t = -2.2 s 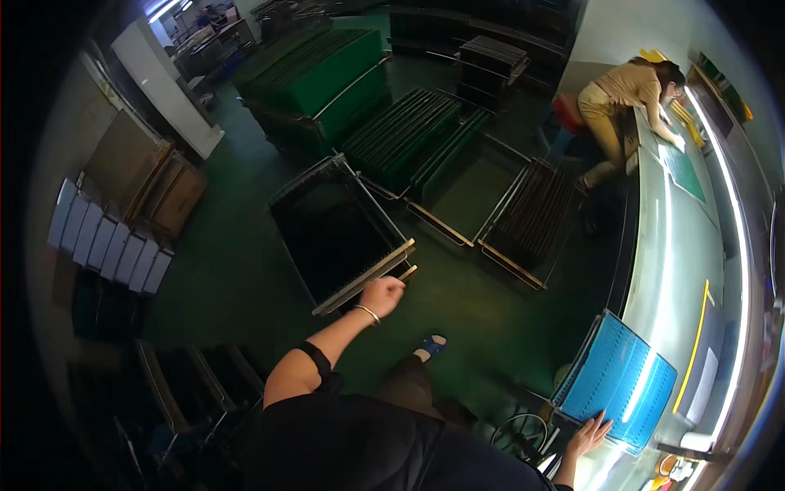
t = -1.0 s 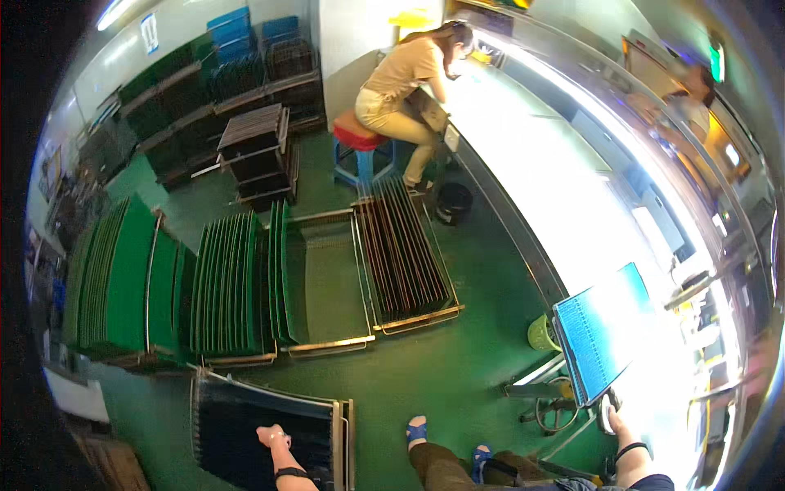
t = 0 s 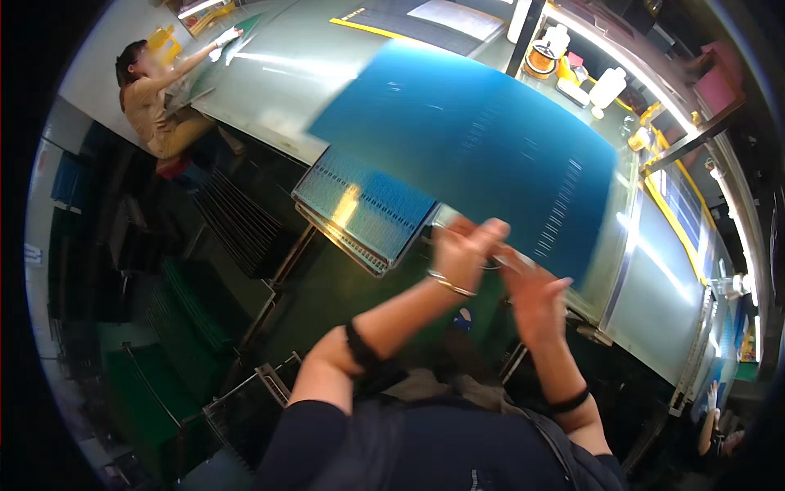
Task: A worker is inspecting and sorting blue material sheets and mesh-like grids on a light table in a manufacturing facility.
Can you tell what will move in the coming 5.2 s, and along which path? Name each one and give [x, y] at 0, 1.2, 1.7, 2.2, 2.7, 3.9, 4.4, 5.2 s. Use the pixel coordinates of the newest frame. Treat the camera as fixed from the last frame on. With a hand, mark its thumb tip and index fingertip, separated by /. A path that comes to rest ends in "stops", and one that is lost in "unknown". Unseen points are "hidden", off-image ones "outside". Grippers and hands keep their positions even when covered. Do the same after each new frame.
blue rectangular panel: [472, 153] [567, 258] [576, 251] [568, 269] [592, 233] [591, 222] stops
black-edged transparent patterned film: [362, 209] [362, 209] [362, 209] [362, 209] [362, 209] [419, 118] [418, 106] [552, 145]
left hand: [502, 226]/[497, 233] [381, 250]/[398, 217] [375, 249]/[392, 210] [478, 225]/[505, 188] [516, 172]/[505, 178] [393, 257]/[396, 246] [391, 210]/[392, 204] [419, 201]/[420, 194]
right hand: [548, 280]/[523, 248] [619, 327]/[614, 323] [619, 323]/[616, 322] [638, 337]/[629, 333] [602, 292]/[613, 273] [459, 194]/[445, 161] [459, 177]/[451, 164] [561, 213]/[549, 192]

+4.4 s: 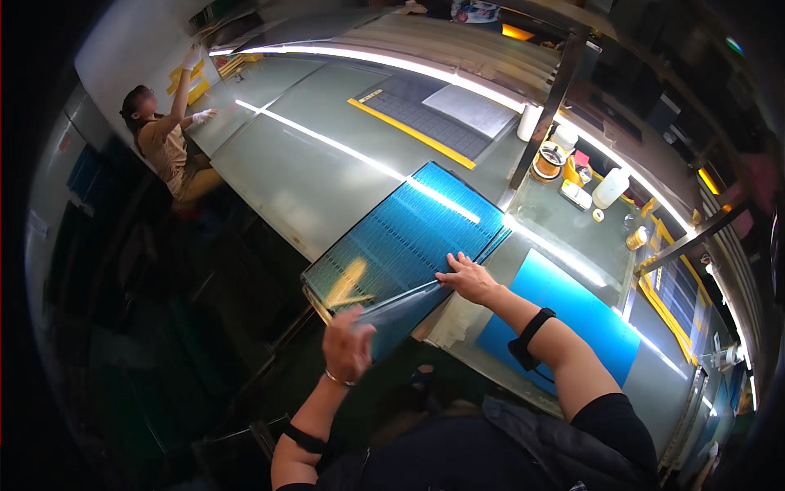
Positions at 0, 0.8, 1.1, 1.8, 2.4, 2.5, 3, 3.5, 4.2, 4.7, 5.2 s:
blue rectangular panel: [567, 322] [567, 322] [567, 322] [566, 340] [562, 340] [561, 340] stops
black-edged transparent patterned film: [402, 252] [508, 296] [540, 355] [565, 340] [560, 341] stops
left hand: [376, 333]/[377, 330] [404, 316]/[407, 305] [431, 366]/[432, 367] [475, 333]/[494, 316] [465, 340]/[493, 325] [465, 340]/[493, 325] [463, 339]/[494, 324] [466, 337]/[495, 322] [465, 340]/[493, 322] [460, 338]/[491, 320] [452, 341]/[482, 322]
right hand: [445, 288]/[438, 274] [530, 350]/[519, 334] [517, 424]/[532, 405] [605, 413]/[612, 406] [606, 417]/[612, 411] [606, 416]/[612, 411] [606, 416]/[611, 411] [606, 416]/[611, 411] [606, 417]/[612, 411] [611, 418]/[619, 407] [626, 350]/[636, 339]

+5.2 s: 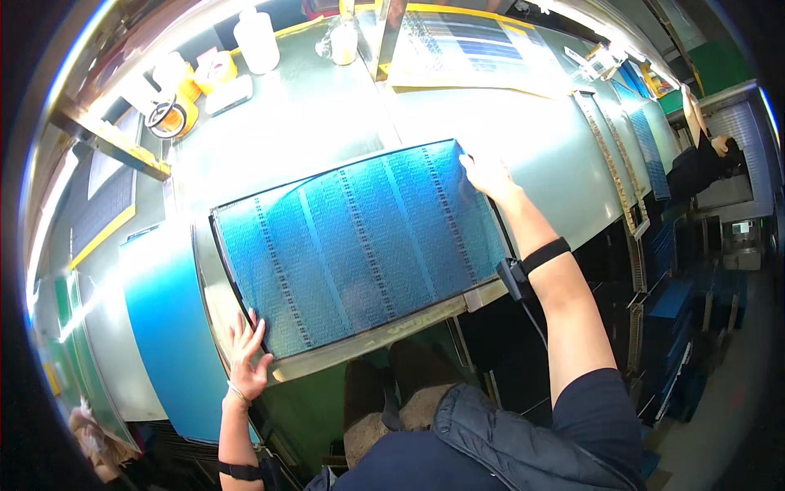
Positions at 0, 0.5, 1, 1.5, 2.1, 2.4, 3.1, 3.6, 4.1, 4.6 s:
blue rectangular panel: [358, 249] [356, 245] [358, 246] [361, 249] [362, 243] [370, 239] [370, 239] [370, 239] [413, 264] [486, 273]
black-edged transparent patterned film: [358, 249] [356, 245] [358, 246] [361, 249] [362, 243] [370, 239] [370, 239] [370, 239] [416, 266] [492, 279]
left hand: [268, 361]/[263, 321] [267, 361]/[263, 323] [271, 361]/[266, 319] [248, 233]/[230, 212] [241, 229]/[226, 209] [244, 233]/[228, 212] [286, 343]/[255, 315] [240, 312]/[244, 318] [314, 366]/[297, 356] [233, 351]/[230, 346]
right hand: [461, 157]/[462, 135] [463, 151]/[456, 134] [459, 158]/[460, 139] [451, 163]/[459, 138] [494, 269]/[502, 214] [478, 277]/[477, 234] [485, 253]/[499, 217] [471, 272]/[487, 234] [506, 265]/[513, 237] [566, 253]/[596, 245]

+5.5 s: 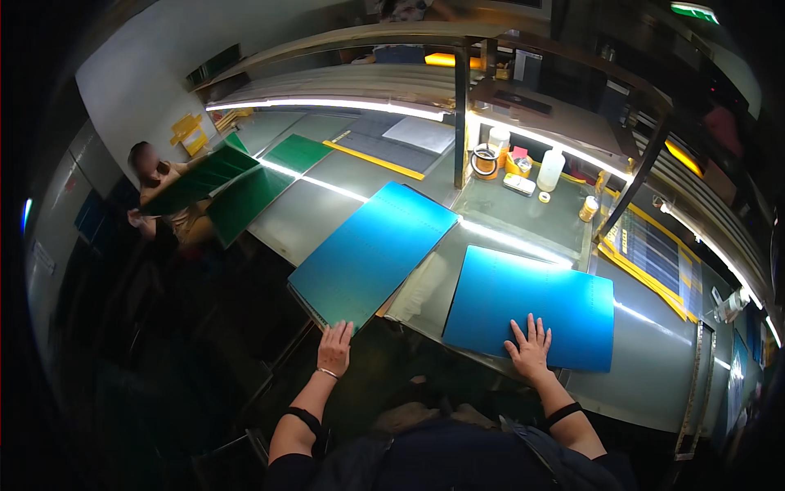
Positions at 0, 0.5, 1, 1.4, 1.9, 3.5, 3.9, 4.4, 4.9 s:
blue rectangular panel: [372, 254] [372, 254] [363, 238] [383, 279] [403, 270] [196, 471] [200, 470] [201, 468] [212, 465]
black-edged transparent patterned film: hidden hidden hidden [379, 279] [394, 272] [456, 242] [453, 237] [448, 235] [438, 242]
left hand: [348, 346]/[351, 322] [357, 337]/[355, 320] [313, 297]/[312, 289] [369, 356]/[366, 348] [401, 346]/[410, 336] [205, 476]/[200, 477] [210, 473]/[204, 470] [209, 470]/[204, 466] [214, 471]/[210, 470]

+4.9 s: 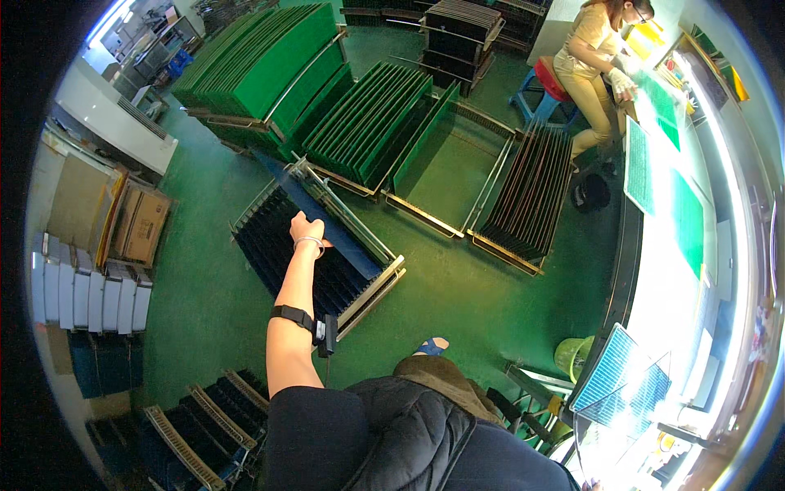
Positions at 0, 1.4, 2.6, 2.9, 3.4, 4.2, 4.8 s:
black-edged transparent patterned film: [623, 420] outside [541, 490] [542, 490] [543, 489] [548, 490] [550, 490]
left hand: [315, 225]/[314, 217] outside [552, 466]/[570, 470] [552, 471]/[572, 470] [552, 466]/[573, 469] [552, 460]/[571, 465] [553, 459]/[575, 462]
right hand: [608, 464]/[607, 461] outside outside outside outside outside outside

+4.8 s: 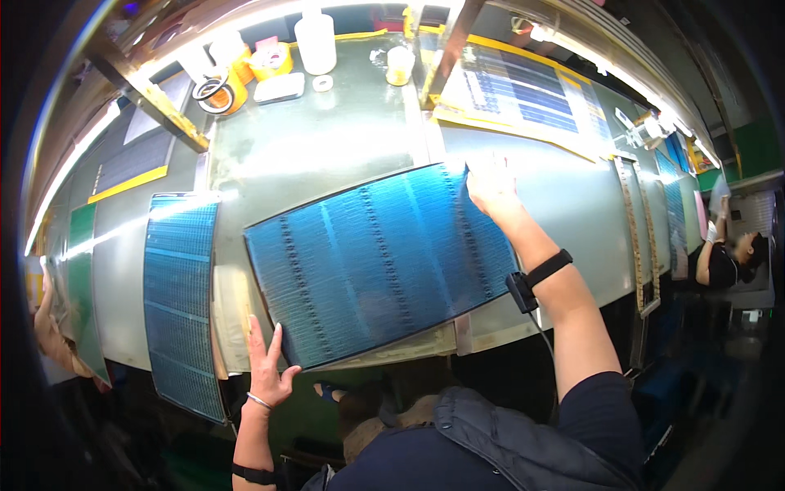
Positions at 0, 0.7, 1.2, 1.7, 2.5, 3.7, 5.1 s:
left hand: [296, 370]/[284, 328] [279, 243]/[253, 221] [259, 250]/[240, 227] [261, 244]/[239, 221] [321, 381]/[295, 346] [178, 386]/[154, 373] [281, 349]/[279, 315]
right hand: [478, 172]/[473, 161] [484, 206]/[489, 174] [509, 289]/[511, 240] [477, 297]/[469, 252] [497, 293]/[515, 258] [691, 80]/[672, 77] [470, 408]/[473, 403]

